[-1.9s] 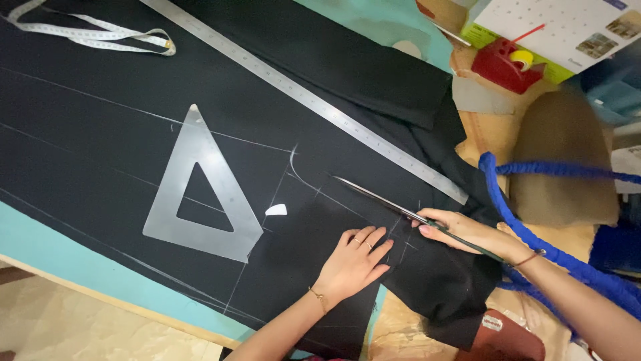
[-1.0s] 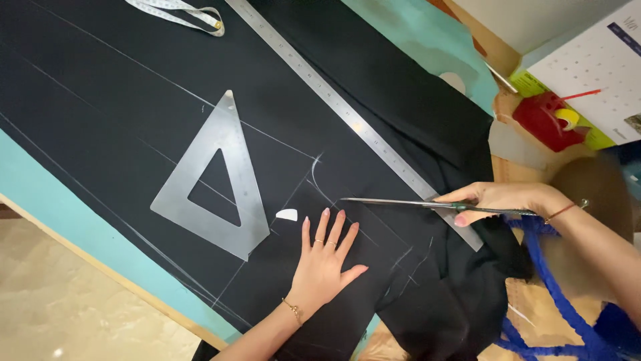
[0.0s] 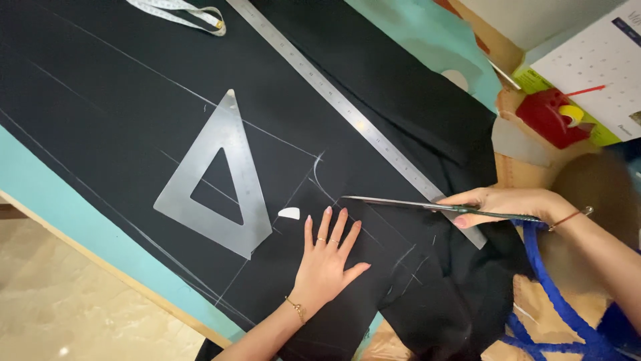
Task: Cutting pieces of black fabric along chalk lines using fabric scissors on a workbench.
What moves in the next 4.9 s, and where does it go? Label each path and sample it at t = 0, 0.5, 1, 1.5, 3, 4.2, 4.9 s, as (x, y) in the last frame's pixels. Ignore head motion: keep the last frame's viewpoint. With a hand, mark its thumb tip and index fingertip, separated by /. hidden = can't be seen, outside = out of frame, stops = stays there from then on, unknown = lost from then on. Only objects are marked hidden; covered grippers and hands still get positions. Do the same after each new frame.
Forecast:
green-handled fabric scissors: (441, 207) (440, 207) (438, 206) (437, 208) (420, 256) (412, 258) (398, 250)
left hand: (370, 266)/(356, 223) (371, 268)/(358, 222) (372, 268)/(358, 222) (372, 267)/(359, 221) (350, 232)/(353, 224) (352, 233)/(354, 227) (358, 260)/(357, 222)
right hand: (455, 226)/(432, 209) (455, 228)/(433, 210) (449, 230)/(435, 204) (447, 230)/(438, 204) (431, 271)/(408, 264) (414, 272)/(400, 262) (397, 261)/(385, 259)

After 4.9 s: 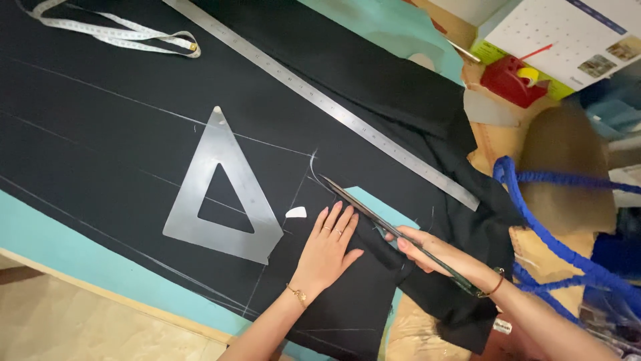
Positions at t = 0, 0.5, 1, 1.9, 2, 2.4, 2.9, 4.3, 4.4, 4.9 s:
green-handled fabric scissors: (397, 233) (387, 232) (372, 245) (344, 247) (340, 247) (324, 239) (316, 238) (315, 236) (317, 234) (329, 242)
translucent triangular set square: (222, 200) (222, 200) (222, 200) (222, 200) (222, 200) (222, 200) (222, 200) (218, 219) (216, 221) (200, 229)
left hand: (362, 250)/(354, 215) (361, 265)/(360, 216) (350, 281)/(362, 229) (337, 284)/(364, 239) (337, 282)/(362, 237) (328, 270)/(361, 239) (329, 260)/(363, 239) (235, 247)/(234, 203) (234, 250)/(232, 206) (227, 259)/(219, 216)
right hand: (398, 243)/(386, 243) (387, 239)/(384, 251) (372, 253)/(368, 266) (346, 251)/(333, 273) (343, 250)/(326, 274) (325, 240)/(312, 265) (321, 240)/(301, 259) (314, 241)/(298, 258) (316, 240)/(300, 257) (331, 249)/(313, 263)

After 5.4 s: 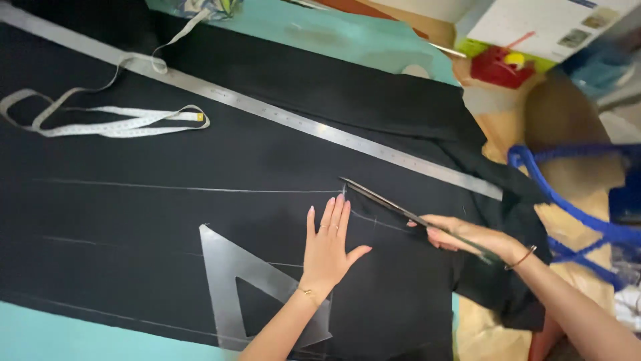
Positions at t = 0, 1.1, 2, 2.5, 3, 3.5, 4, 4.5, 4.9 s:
green-handled fabric scissors: (417, 220) (421, 178) (390, 172) (375, 170) (360, 170) (348, 170) (337, 168) (320, 170) (297, 174)
left hand: (370, 245)/(342, 200) (385, 243)/(362, 198) (389, 240)/(363, 197) (391, 240)/(366, 196) (392, 240)/(366, 196) (392, 238)/(369, 195) stops
right hand: (426, 230)/(408, 229) (431, 191)/(429, 192) (397, 183)/(394, 184) (382, 180)/(382, 181) (366, 180)/(374, 183) (352, 179)/(364, 183) (338, 176)/(356, 181) (320, 174)/(337, 185) (298, 180)/(311, 193)

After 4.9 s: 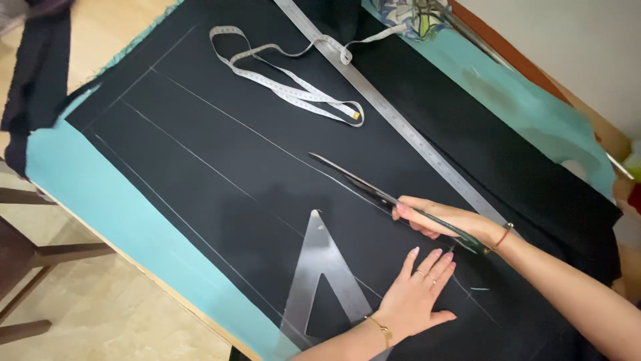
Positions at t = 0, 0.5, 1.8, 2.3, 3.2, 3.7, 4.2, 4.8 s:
green-handled fabric scissors: (396, 202) (397, 206) (357, 187) (344, 179) (307, 155) (284, 143) (261, 130) (239, 116)
left hand: (455, 317)/(451, 263) (371, 278)/(376, 242) (325, 265)/(327, 213) (325, 267)/(327, 215) (329, 268)/(331, 215) (331, 269)/(333, 216) (333, 269)/(335, 219) (335, 270)/(337, 221)
right hand: (397, 208)/(396, 225) (398, 213)/(398, 229) (355, 196)/(363, 210) (340, 185)/(352, 200) (302, 157)/(315, 179) (278, 145)/(291, 167) (253, 131)/(274, 153) (229, 117)/(254, 139)

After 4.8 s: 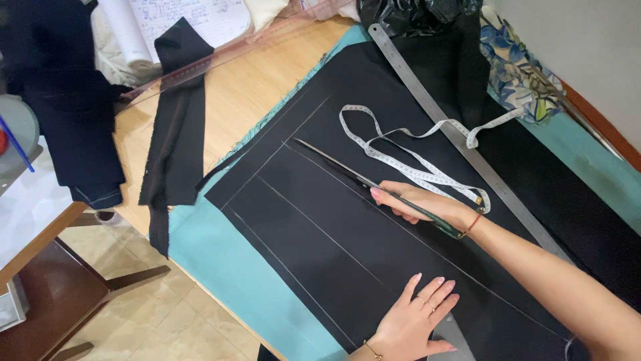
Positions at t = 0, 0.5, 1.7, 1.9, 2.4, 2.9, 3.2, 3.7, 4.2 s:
green-handled fabric scissors: (377, 188) (368, 183) (346, 183) (348, 185) (350, 186) (345, 182) (344, 180) (411, 248) (422, 351)
left hand: (454, 350)/(454, 297) (457, 351)/(457, 297) (460, 351)/(460, 296) (462, 350)/(462, 295) (466, 352)/(465, 296) (469, 354)/(467, 300) (470, 352)/(467, 297) (451, 342)/(451, 307) (291, 221)/(293, 207)
right hand: (372, 190)/(384, 209) (362, 187)/(376, 204) (347, 185)/(356, 208) (348, 185)/(357, 210) (351, 187)/(356, 211) (346, 181)/(354, 206) (344, 179)/(354, 204) (427, 254)/(402, 271) outside/(421, 343)

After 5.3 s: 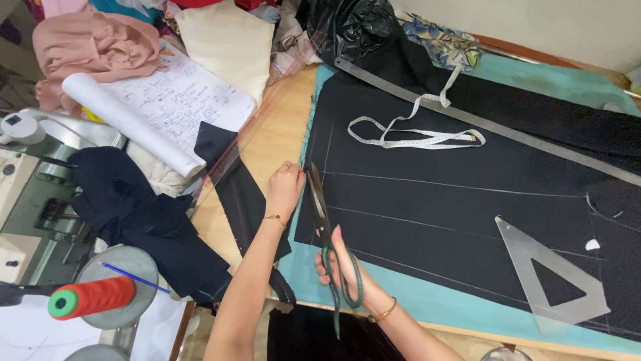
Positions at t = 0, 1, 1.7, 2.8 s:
green-handled fabric scissors: (325, 233) (314, 223) (335, 245) (453, 281)
thin black fabric strip: (302, 183) (304, 180) (282, 188) hidden
left hand: (301, 172)/(300, 172) (306, 174)/(303, 175) (267, 161)/(265, 164) (230, 293)/(231, 291)
right hand: (338, 227)/(315, 235) (322, 217)/(303, 221) (346, 243)/(328, 257) (480, 293)/(447, 280)

